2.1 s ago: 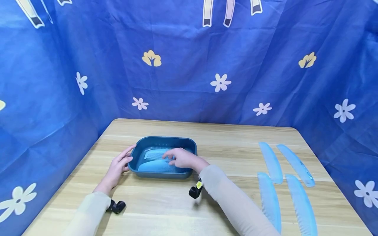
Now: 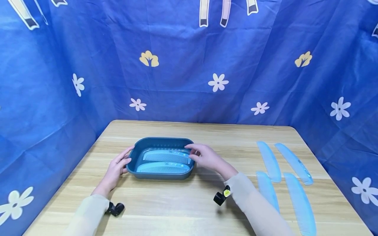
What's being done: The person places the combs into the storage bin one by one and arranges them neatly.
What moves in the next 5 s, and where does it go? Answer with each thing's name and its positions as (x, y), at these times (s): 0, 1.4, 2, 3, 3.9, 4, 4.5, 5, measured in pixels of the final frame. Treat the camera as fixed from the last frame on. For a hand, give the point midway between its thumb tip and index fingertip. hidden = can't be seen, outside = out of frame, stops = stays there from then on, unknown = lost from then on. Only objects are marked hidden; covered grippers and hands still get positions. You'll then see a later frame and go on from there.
right hand: (176, 152) (204, 165) (220, 173) (245, 181) (259, 191) (258, 191) (258, 191) (260, 188)

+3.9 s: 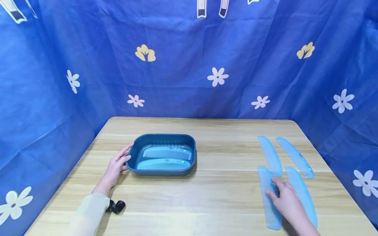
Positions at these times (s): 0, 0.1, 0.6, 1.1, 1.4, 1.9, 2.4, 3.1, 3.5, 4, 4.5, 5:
translucent blue comb: (269, 197) (269, 197) (269, 197) (270, 196) (269, 195) (268, 194) (264, 187) (253, 176) (248, 171) (240, 166) (234, 163) (228, 160)
right hand: (260, 186) (259, 186) (259, 187) (261, 183) (262, 182) (261, 179) (256, 172) (245, 161) (240, 157) (232, 153) (225, 150) (220, 147)

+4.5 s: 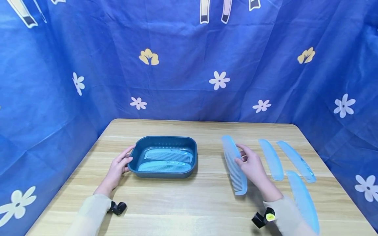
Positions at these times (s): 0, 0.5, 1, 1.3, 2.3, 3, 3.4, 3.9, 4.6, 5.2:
translucent blue comb: (234, 165) (229, 162) (223, 157) (218, 154) (199, 144) (182, 139) (180, 134) (173, 139) (167, 147) (166, 154)
right hand: (226, 152) (221, 150) (214, 144) (209, 142) (188, 133) (172, 128) (171, 124) (161, 131) (154, 144) (154, 150)

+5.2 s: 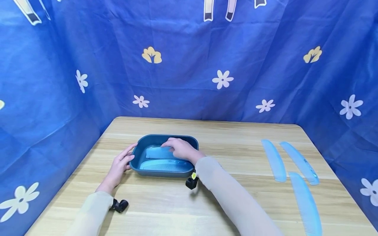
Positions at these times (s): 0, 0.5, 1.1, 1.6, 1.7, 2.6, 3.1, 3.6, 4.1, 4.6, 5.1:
right hand: (156, 149) (158, 148) (160, 147) (162, 147) (163, 147) (177, 146) (187, 148) (203, 149) (216, 148) (229, 150) (242, 152)

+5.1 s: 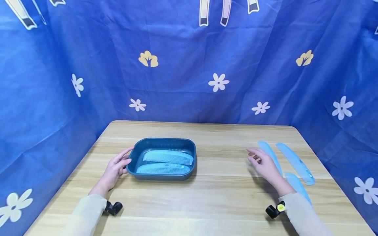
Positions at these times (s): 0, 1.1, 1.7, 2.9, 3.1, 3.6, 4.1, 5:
translucent blue comb: (271, 156) (271, 156) (269, 159) (269, 160) (268, 159) (261, 155) (253, 153) (234, 151)
right hand: (239, 154) (264, 155) (263, 158) (266, 155) (264, 153) (257, 148) (249, 145) (231, 144)

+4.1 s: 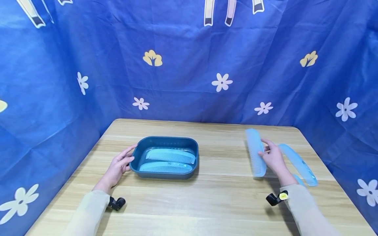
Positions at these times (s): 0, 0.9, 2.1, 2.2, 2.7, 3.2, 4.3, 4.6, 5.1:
translucent blue comb: (256, 153) (238, 150) (214, 148) (213, 147) (204, 145) (192, 144) (174, 145) (169, 151) (167, 159)
right hand: (252, 145) (233, 143) (207, 140) (206, 139) (197, 138) (185, 137) (166, 139) (161, 147) (157, 155)

